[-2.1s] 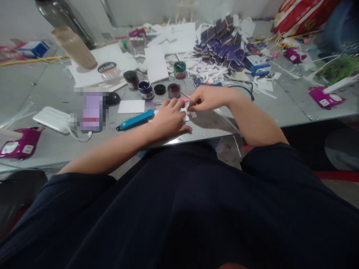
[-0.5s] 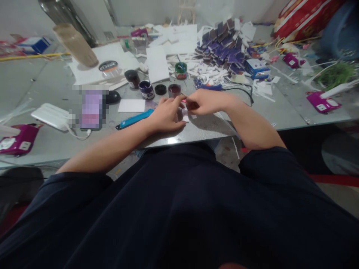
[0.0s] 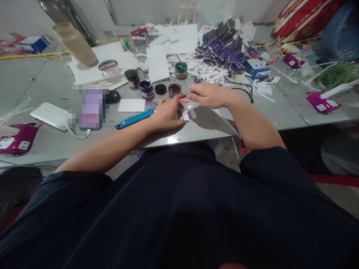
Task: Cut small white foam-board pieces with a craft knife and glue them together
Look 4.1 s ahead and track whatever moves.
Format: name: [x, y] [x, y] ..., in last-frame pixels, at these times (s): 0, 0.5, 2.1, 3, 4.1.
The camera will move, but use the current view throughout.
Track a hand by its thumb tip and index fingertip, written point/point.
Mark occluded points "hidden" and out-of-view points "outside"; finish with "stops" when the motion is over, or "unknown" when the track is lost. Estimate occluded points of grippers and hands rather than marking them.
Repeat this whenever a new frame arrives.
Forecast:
white foam-board rectangle: [132, 105] [132, 105] [132, 105] [128, 89] [157, 67]
pink craft knife: [183, 100] [183, 100] [183, 100] [177, 101] [196, 56]
left hand: [181, 122]/[185, 98] [190, 129]/[193, 127] [137, 80]/[134, 77] [126, 97]/[128, 94] [162, 81]/[153, 76]
right hand: [181, 101]/[193, 99] [182, 104]/[185, 100] [184, 94]/[186, 101] [190, 99]/[185, 104] [202, 59]/[196, 66]

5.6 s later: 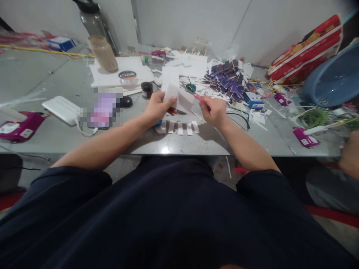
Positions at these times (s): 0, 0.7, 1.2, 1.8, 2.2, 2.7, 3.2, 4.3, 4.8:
white foam-board rectangle: [179, 98] [181, 102] [183, 103] [182, 103] [181, 102] [181, 102] [180, 101] [164, 81] [186, 112]
pink craft knife: [198, 98] [195, 102] [198, 101] [195, 103] [195, 101] [194, 103] [194, 102] [200, 96] [204, 105]
left hand: [180, 95]/[173, 100] [179, 100]/[175, 104] [181, 102]/[174, 105] [182, 102]/[176, 109] [181, 102]/[175, 108] [182, 101]/[175, 107] [181, 100]/[174, 106] [164, 77]/[156, 83] [188, 112]/[177, 115]
right hand: [198, 102]/[194, 101] [194, 106]/[191, 104] [198, 105]/[195, 104] [195, 107]/[191, 104] [196, 107]/[193, 104] [195, 107]/[192, 104] [194, 106]/[192, 106] [202, 99]/[203, 103] [189, 112]/[201, 110]

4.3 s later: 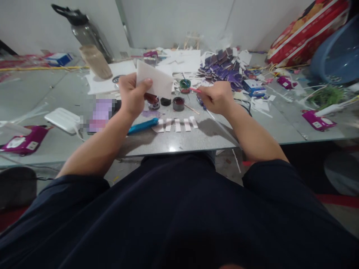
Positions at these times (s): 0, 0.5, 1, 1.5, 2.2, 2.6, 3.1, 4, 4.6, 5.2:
white foam-board rectangle: [154, 79] [181, 108] [177, 103] [181, 110] [182, 114] [184, 114] [180, 109] [181, 116] [180, 115] [179, 111]
pink craft knife: [195, 90] [199, 99] [197, 98] [196, 99] [194, 100] [195, 105] [195, 103] [197, 107] [200, 107] [197, 107]
left hand: [153, 75]/[148, 84] [183, 107]/[173, 113] [185, 110]/[181, 105] [187, 118]/[180, 114] [186, 123]/[181, 117] [189, 125]/[182, 118] [185, 113]/[174, 115] [190, 115]/[176, 117] [187, 113]/[174, 116] [185, 110]/[173, 110]
right hand: [198, 93]/[200, 97] [185, 108]/[198, 104] [187, 109]/[196, 110] [179, 108]/[195, 106] [187, 111]/[191, 110] [189, 120]/[193, 115] [176, 114]/[198, 107] [180, 117]/[199, 112] [184, 116]/[197, 114] [181, 120]/[197, 114]

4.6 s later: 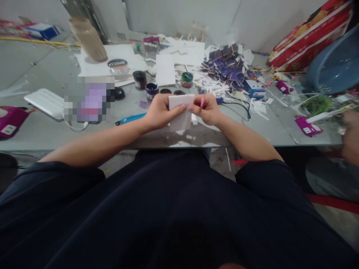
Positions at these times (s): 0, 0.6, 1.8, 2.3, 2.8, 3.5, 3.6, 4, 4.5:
white foam-board rectangle: [181, 109] [179, 105] [172, 89] [172, 86] [172, 87] [172, 89] [172, 89] [173, 89] [169, 85]
pink craft knife: [202, 102] [198, 103] [222, 66] [195, 101] [193, 106] [192, 106] [192, 106] [194, 104] [196, 96]
left hand: [188, 107]/[174, 110] [186, 104]/[173, 103] [179, 90]/[175, 95] [181, 95]/[176, 97] [181, 96]/[179, 96] [181, 97]/[179, 97] [181, 96]/[179, 97] [181, 96]/[180, 98] [174, 80]/[171, 86]
right hand: [185, 110]/[197, 110] [182, 115]/[198, 110] [210, 72]/[213, 79] [194, 108]/[186, 103] [191, 113]/[184, 106] [192, 115]/[183, 106] [193, 114]/[183, 106] [195, 112]/[185, 104] [198, 104]/[188, 99]

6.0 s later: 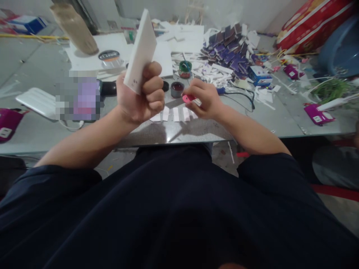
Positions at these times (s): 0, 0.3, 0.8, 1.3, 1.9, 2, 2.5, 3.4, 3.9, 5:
white foam-board rectangle: [141, 52] [141, 52] [142, 54] [143, 55] [162, 67] [164, 71] [167, 76] [171, 79] [170, 79] [172, 82]
pink craft knife: [187, 99] [187, 98] [186, 99] [188, 97] [192, 98] [189, 102] [185, 104] [184, 104] [188, 98] [192, 93]
left hand: [145, 57]/[144, 78] [146, 59]/[145, 78] [147, 55]/[144, 79] [145, 62]/[144, 79] [153, 52]/[157, 81] [165, 64]/[163, 85] [176, 76]/[168, 90] [174, 73]/[170, 89] [175, 71]/[172, 84] [178, 77]/[174, 84]
right hand: [185, 107]/[179, 98] [184, 107]/[179, 97] [184, 109]/[180, 97] [181, 104]/[180, 97] [185, 106]/[181, 96] [188, 111]/[179, 97] [185, 112]/[177, 98] [182, 112]/[176, 99] [187, 106]/[180, 93] [190, 103]/[185, 93]

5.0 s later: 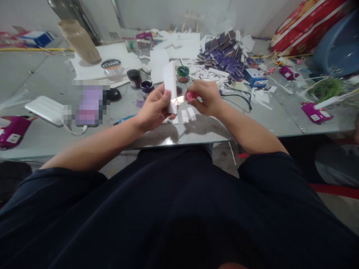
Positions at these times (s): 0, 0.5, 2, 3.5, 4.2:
white foam-board rectangle: [170, 87] [173, 90] [176, 97] [177, 99] [178, 101]
pink craft knife: [190, 96] [189, 98] [195, 90] [196, 88] [201, 84]
left hand: [176, 82]/[172, 88] [177, 88]/[178, 92] [179, 93]/[181, 98] [181, 95]/[182, 103] [183, 99]/[182, 106]
right hand: [188, 106]/[183, 97] [183, 105]/[182, 98] [191, 97]/[187, 92] [192, 97]/[187, 88] [196, 92]/[191, 85]

